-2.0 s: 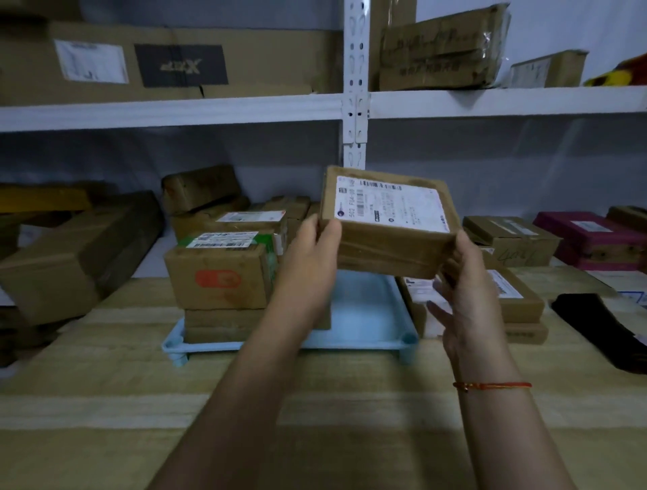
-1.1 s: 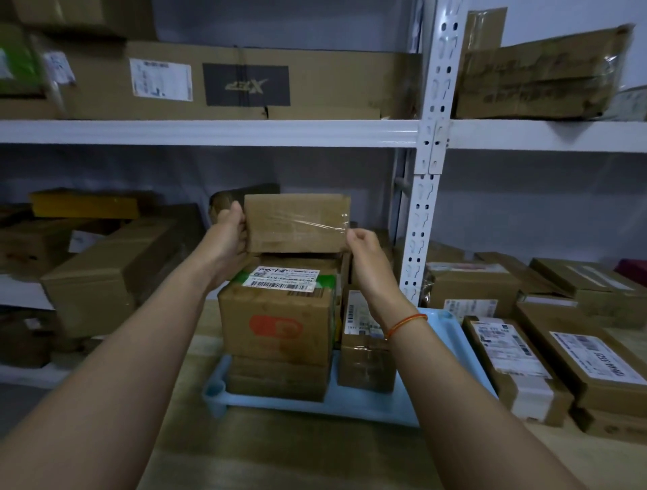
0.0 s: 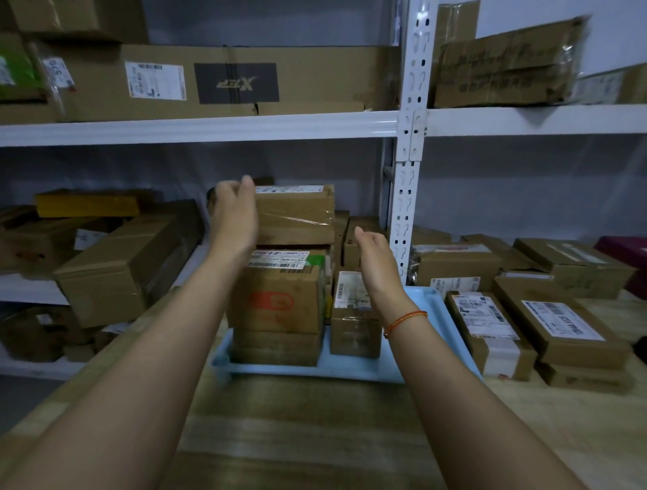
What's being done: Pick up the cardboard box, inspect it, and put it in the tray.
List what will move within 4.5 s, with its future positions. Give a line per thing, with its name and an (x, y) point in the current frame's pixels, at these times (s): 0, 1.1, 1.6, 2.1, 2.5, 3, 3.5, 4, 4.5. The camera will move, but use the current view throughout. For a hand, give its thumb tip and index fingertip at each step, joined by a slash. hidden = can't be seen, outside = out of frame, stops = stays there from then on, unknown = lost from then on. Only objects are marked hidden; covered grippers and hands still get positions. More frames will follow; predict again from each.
small cardboard box with white red-lettered tape: (488, 333) (507, 334) (519, 336) (542, 341) (505, 355) (486, 343) (486, 354) (499, 356) (493, 358)
left hand: (244, 172)/(245, 183) (487, 316)/(463, 326) (494, 305)/(480, 312) (492, 333)/(506, 340) (472, 348)/(459, 347) (449, 335)/(461, 348) (441, 359)/(473, 361) (436, 373)/(471, 377) (457, 337)/(460, 330)
right hand: (360, 227)/(357, 233) (547, 368)/(528, 366) (550, 336)/(543, 344) (574, 358)/(587, 360) (553, 367)/(539, 360) (583, 363)/(540, 346) (560, 350)/(515, 352) (517, 350)/(500, 356) (467, 387)/(505, 345)

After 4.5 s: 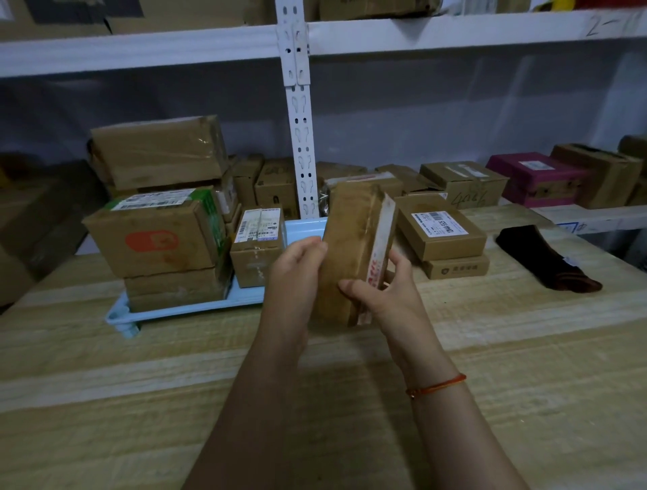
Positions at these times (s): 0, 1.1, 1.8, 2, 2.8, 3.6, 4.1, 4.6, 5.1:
small cardboard box with white red-lettered tape: (355, 253) (334, 247) (343, 245) (349, 241) (336, 240) (299, 218) (256, 210) stops
left hand: (324, 240)/(331, 235) (314, 255)/(306, 243) (299, 257)/(303, 251) (311, 259)/(319, 251) (312, 249)/(340, 257) (272, 253)/(285, 261) (266, 239)/(260, 217) (278, 238)/(262, 223) (350, 235)/(328, 215)
right hand: (337, 282)/(377, 245) (393, 266)/(399, 247) (376, 257)/(378, 260) (365, 256)/(379, 253) (396, 243)/(368, 229) (312, 210)/(316, 223) (264, 198)/(272, 213) (277, 191)/(276, 217) (354, 201)/(344, 224)

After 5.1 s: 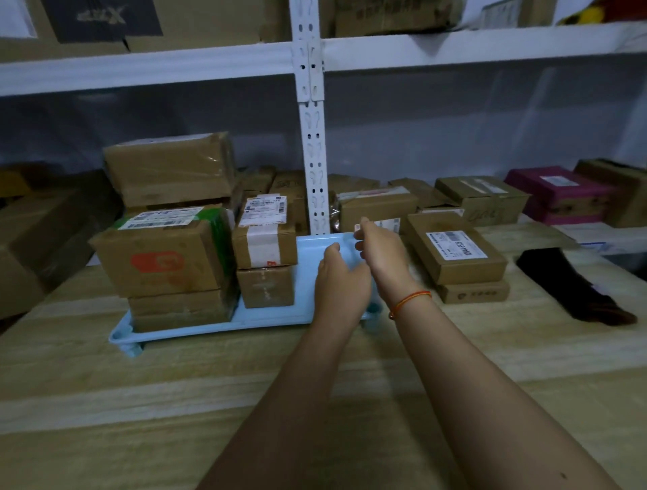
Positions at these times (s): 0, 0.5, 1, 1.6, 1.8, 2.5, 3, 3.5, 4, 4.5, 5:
flat cardboard box labeled 12V4A-5525: (455, 249) (453, 247) (459, 247) (430, 228) (397, 239) (374, 247) (374, 251) (382, 261) (376, 266) (383, 263) (358, 264)
left hand: (360, 260)/(336, 237) (448, 259)/(437, 253) (437, 253)/(439, 252) (407, 247)/(389, 245) (375, 257)/(361, 248) (332, 274)/(328, 247) (316, 268)/(324, 252) (318, 267)/(339, 250) (328, 278)/(338, 269) (388, 303)/(358, 275) (345, 288)/(362, 290)
right hand: (364, 222)/(353, 245) (499, 252)/(505, 254) (495, 249)/(503, 262) (471, 260)/(477, 262) (457, 285)/(461, 270) (396, 291)/(402, 278) (407, 293)/(390, 286) (395, 307)/(375, 307) (407, 295)/(408, 286) (387, 294)/(400, 281) (436, 281)/(394, 282)

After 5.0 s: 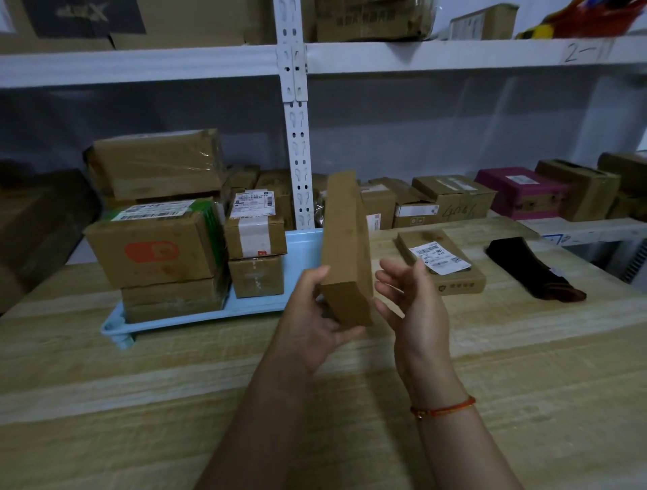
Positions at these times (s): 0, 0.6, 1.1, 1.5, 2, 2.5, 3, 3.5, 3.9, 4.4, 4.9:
flat cardboard box labeled 12V4A-5525: (347, 249) (341, 244) (339, 259) (343, 263) (349, 252) (370, 253) (388, 248) (363, 246) (370, 255) (373, 242) (306, 189)
left hand: (336, 269)/(350, 272) (293, 265)/(354, 273) (300, 264)/(363, 272) (307, 254)/(368, 268) (353, 269)/(361, 269) (386, 329)/(344, 261) (368, 334)/(348, 252) (334, 285)/(307, 250) (317, 277)/(292, 245) (314, 265)/(290, 241) (219, 203)/(198, 189)
right hand: (416, 260)/(379, 262) (405, 273)/(389, 273) (384, 266)/(377, 273) (393, 261)/(377, 268) (412, 253)/(397, 268) (383, 244)/(392, 238) (415, 240)/(429, 232) (393, 287)/(422, 249) (411, 310)/(416, 262) (416, 291)/(408, 269) (354, 200)/(365, 188)

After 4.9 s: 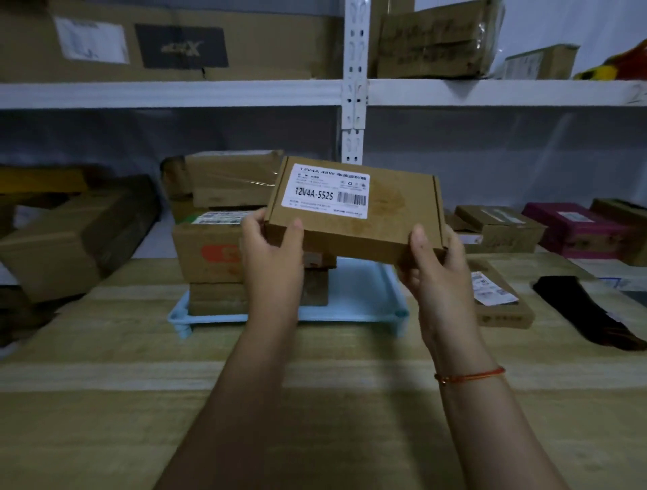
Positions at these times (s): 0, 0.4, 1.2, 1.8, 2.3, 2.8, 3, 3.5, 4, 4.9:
flat cardboard box labeled 12V4A-5525: (356, 209) (234, 190) (233, 212) (231, 214) (196, 210) stops
thin stained cardboard box with printed shield logo: (496, 295) (496, 295) (496, 295) (496, 295) (496, 295) (475, 289) (474, 293) (463, 281) (430, 258) (415, 279)
left hand: (298, 217)/(282, 204) (142, 175)/(135, 180) (146, 195)/(134, 196) (155, 203)/(109, 202) (343, 196)/(325, 169) (473, 288)/(461, 288) (478, 293)/(467, 304) (468, 266)/(471, 276) (404, 274)/(396, 266) (373, 262)/(400, 272)
right hand: (416, 225)/(425, 214) (284, 178)/(290, 183) (270, 200)/(274, 206) (281, 201)/(295, 203) (373, 213)/(364, 224) (506, 286)/(520, 288) (519, 303)/(531, 312) (511, 286)/(510, 294) (456, 289)/(458, 285) (451, 305)/(428, 299)

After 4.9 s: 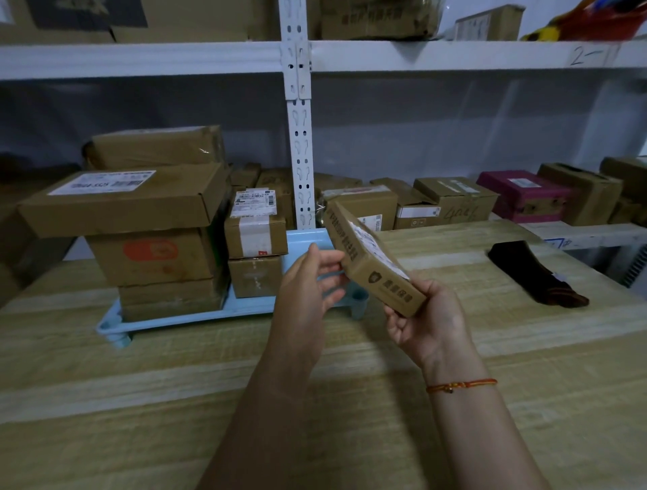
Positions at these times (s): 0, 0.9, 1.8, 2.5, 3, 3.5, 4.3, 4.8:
thin stained cardboard box with printed shield logo: (372, 258) (365, 263) (361, 266) (391, 238) (368, 260) (370, 253) (359, 225) (388, 242)
left hand: (318, 246)/(349, 255) (336, 285)/(355, 281) (330, 298)/(371, 310) (314, 276)/(331, 283) (341, 239)/(348, 256) (340, 269)/(339, 261) (312, 256)/(315, 259) (329, 273)/(322, 267)
right hand: (405, 283)/(382, 279) (442, 253)/(406, 246) (383, 266)/(378, 267) (386, 269)/(414, 245) (394, 286)/(392, 259) (401, 291)/(416, 239) (376, 268)/(395, 244) (394, 251)/(387, 262)

